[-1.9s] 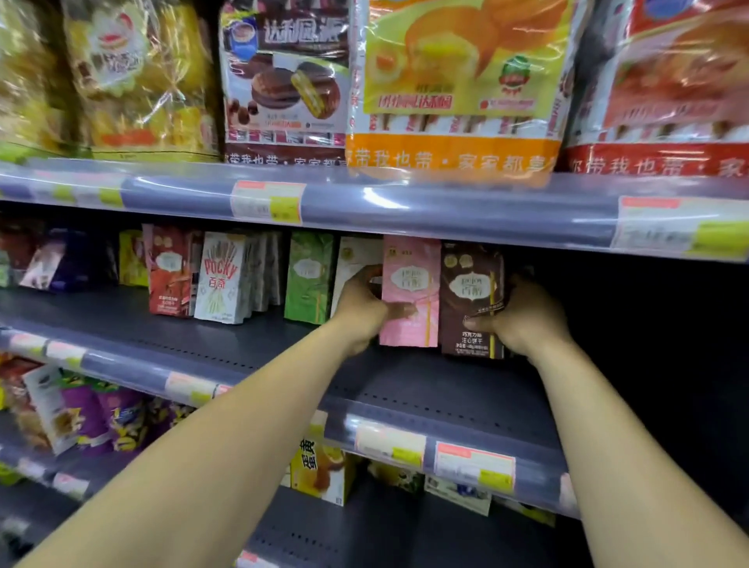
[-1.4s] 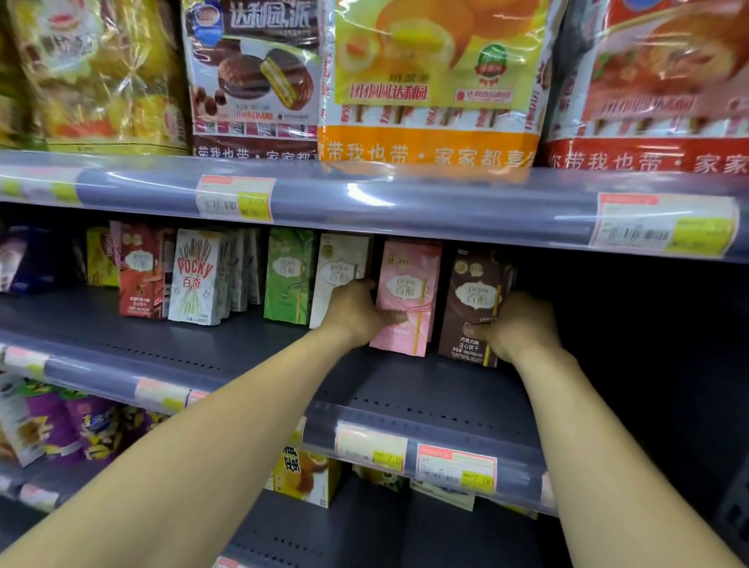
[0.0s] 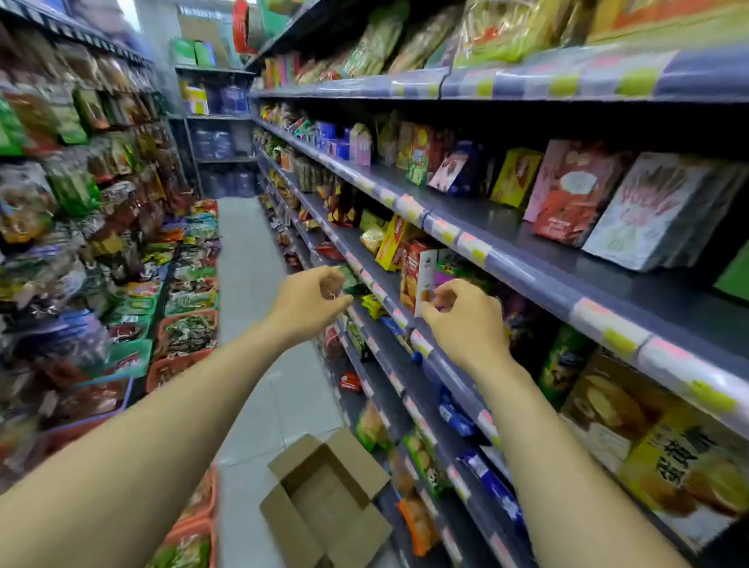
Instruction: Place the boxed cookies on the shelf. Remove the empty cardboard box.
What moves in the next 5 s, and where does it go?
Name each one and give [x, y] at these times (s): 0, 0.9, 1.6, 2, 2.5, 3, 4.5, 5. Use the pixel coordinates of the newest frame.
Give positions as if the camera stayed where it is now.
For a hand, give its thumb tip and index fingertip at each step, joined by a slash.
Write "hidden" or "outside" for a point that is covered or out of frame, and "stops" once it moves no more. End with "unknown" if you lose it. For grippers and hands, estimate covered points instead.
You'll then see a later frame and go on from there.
open cardboard box: [325, 498] [325, 498] [315, 508] [298, 493] [256, 357] [222, 267] [225, 175] [231, 164]
left hand: [353, 300]/[343, 286] [296, 453]/[289, 443] [285, 495]/[280, 492] [254, 499]/[253, 503] [209, 376]/[206, 376] [183, 280]/[181, 282] [206, 181]/[204, 183] [214, 166]/[214, 169]
right hand: [420, 301]/[435, 304] [340, 469]/[354, 477] [340, 528]/[362, 506] [340, 494]/[341, 490] [302, 354]/[301, 350] [264, 270]/[265, 269] [247, 179]/[246, 179] [251, 170]/[250, 169]

